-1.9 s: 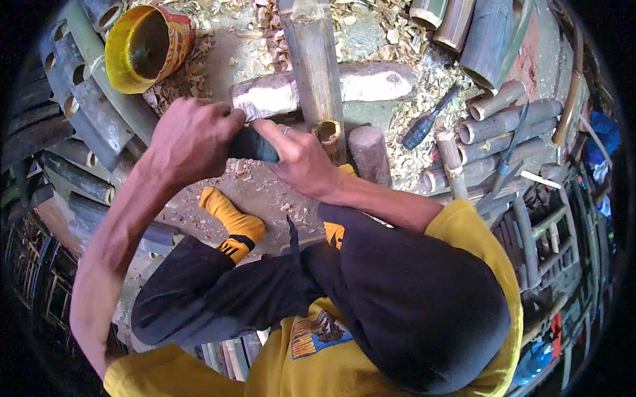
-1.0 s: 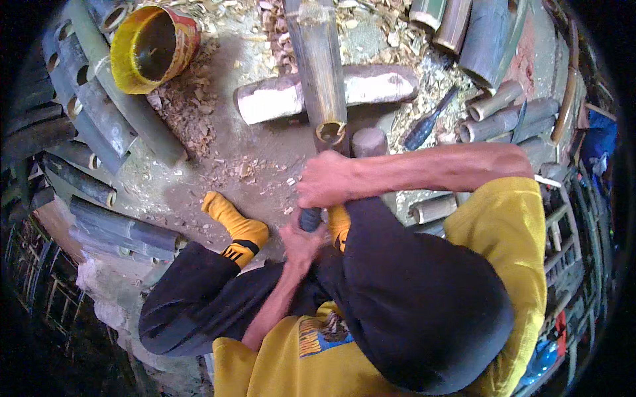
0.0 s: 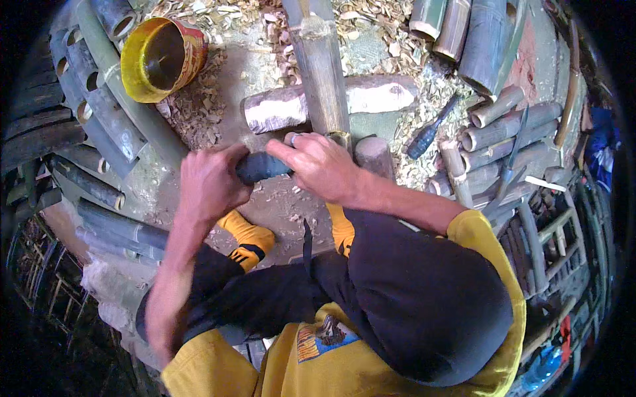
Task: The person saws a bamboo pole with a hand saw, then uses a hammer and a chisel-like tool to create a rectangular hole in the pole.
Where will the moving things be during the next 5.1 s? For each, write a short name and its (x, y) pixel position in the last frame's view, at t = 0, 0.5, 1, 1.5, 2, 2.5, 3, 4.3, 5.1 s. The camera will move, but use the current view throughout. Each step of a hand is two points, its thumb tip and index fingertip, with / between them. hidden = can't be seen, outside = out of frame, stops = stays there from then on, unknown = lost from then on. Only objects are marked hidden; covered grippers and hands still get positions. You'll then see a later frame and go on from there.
curved knife with dark wrapped handle: (266, 166) (299, 215) (267, 194) (275, 160) (270, 136) (326, 221) (267, 158) (390, 158) (383, 167)
left hand: (237, 181)/(239, 161) (307, 227)/(299, 206) (264, 211)/(260, 193) (263, 175)/(263, 155) (228, 132)/(238, 119) (333, 232)/(322, 214) (233, 168)/(238, 151) (373, 143)/(383, 144) (364, 153)/(372, 156)
right hand: (288, 167)/(267, 150) (319, 198)/(306, 191) (295, 186)/(284, 183) (301, 164)/(289, 153) (283, 155)/(277, 125) (338, 202)/(338, 201) (291, 157)/(270, 141) (391, 170)/(378, 139) (387, 178)/(368, 154)

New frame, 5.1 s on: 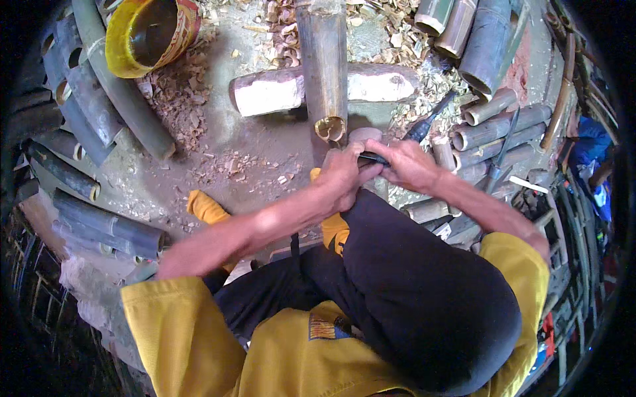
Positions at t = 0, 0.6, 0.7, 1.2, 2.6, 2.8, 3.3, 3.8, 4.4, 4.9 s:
curved knife with dark wrapped handle: (380, 159) (399, 121) (401, 96) (345, 99) (248, 154) (258, 123) (264, 167) (395, 3) (393, 14) (393, 14)
short brown bamboo tube: (442, 154) (442, 154) (442, 154) (442, 154) (442, 154) (442, 154) (442, 154) (445, 164) (447, 172) (370, 177)
left hand: (361, 143)/(368, 147) (357, 118)/(369, 111) (339, 112)/(354, 102) (355, 173)/(340, 146) (233, 169)/(233, 150) (226, 125)/(228, 110) (247, 190)/(239, 172) (332, 170)/(324, 140) (334, 179)/(331, 158) (371, 194)/(398, 183)
right hand: (383, 171)/(365, 145) (383, 128)/(362, 114) (359, 108)/(343, 103) (375, 152)/(391, 100) (277, 154)/(256, 142) (282, 136)/(260, 111) (302, 169)/(289, 130) (398, 38)/(415, 12) (441, 198)/(462, 191) (394, 223)/(396, 193)

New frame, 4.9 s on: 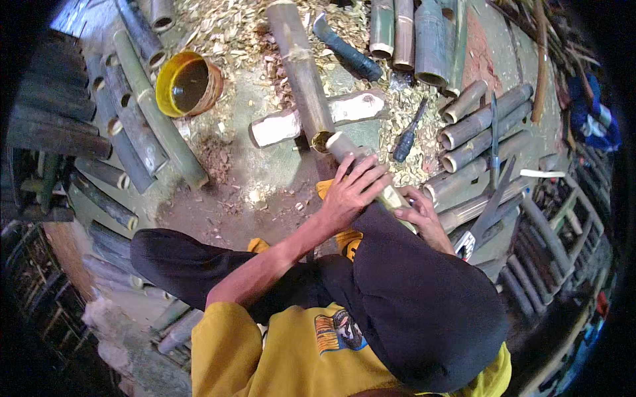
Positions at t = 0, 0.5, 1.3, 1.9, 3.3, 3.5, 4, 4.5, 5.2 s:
curved knife with dark wrapped handle: (348, 53) (348, 53) (339, 44) (392, 81) (381, 134) (376, 126) (347, 176) (290, 165) (297, 216)
short brown bamboo tube: (370, 181) (368, 168) (334, 155) (281, 209) (254, 144) stops
left hand: (373, 193)/(391, 175) (374, 182)/(365, 144) (304, 177)/(289, 139) (317, 197)/(301, 166) (356, 138)/(367, 136) (349, 137)/(358, 133) (346, 162)/(347, 178) (277, 185)/(269, 161) (297, 231)/(288, 210)
right hand: (398, 212)/(398, 192) (371, 182)/(368, 159) (364, 69)/(358, 51) (384, 97)/(387, 79) (388, 149)/(360, 140) (381, 132)/(355, 135) (346, 194)/(341, 170) (300, 173)/(286, 153) (302, 200)/(285, 198)

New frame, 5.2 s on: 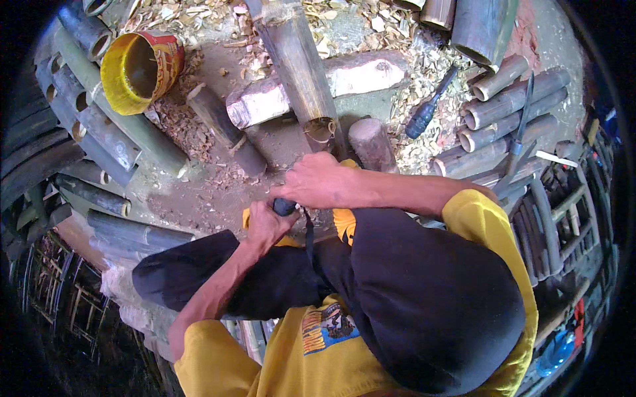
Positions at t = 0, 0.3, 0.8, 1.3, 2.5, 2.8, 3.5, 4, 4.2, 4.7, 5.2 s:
curved knife with dark wrapped handle: (285, 203) (246, 145) (331, 199) (488, 112) (490, 145) stops
short brown bamboo tube: (227, 130) (227, 130) (227, 130) (227, 130) (321, 101) (331, 214) (338, 194) (382, 164) (391, 141) (395, 128) (366, 114)
wooden block mallet: (372, 146) (372, 146) (372, 146) (372, 146) hidden hidden hidden hidden hidden (528, 184) (434, 138)
left hand: (287, 212)/(277, 188) (222, 155)/(228, 133) (342, 205)/(333, 187) (283, 150)/(250, 133) (352, 161)/(296, 107) (394, 231)/(377, 212) (394, 206)/(382, 188) (434, 175)/(439, 149) (372, 147)/(373, 116) (357, 143)/(357, 113) (346, 138)/(342, 102)
right hand: (290, 188)/(270, 184) (265, 157)/(249, 134) (358, 201)/(342, 193) (472, 129)/(494, 118) (316, 148)/(311, 110) (325, 149)/(321, 114) unknown

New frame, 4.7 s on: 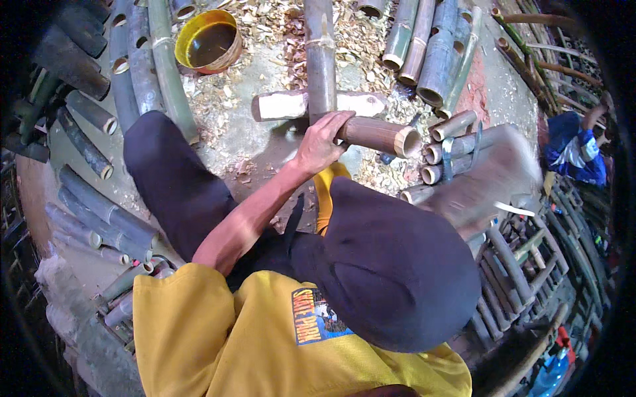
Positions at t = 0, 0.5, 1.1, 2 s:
short brown bamboo tube: (376, 134) (354, 129) (351, 135) (364, 132)
wooden block mallet: (482, 184) (402, 152) hidden hidden
left hand: (346, 145)/(353, 115) (338, 142)/(342, 110) (344, 153)/(349, 110) (371, 146)/(366, 123)
right hand: (460, 164)/(446, 150) (392, 206)/(440, 163) (363, 226)/(379, 206) (373, 115)/(376, 124)

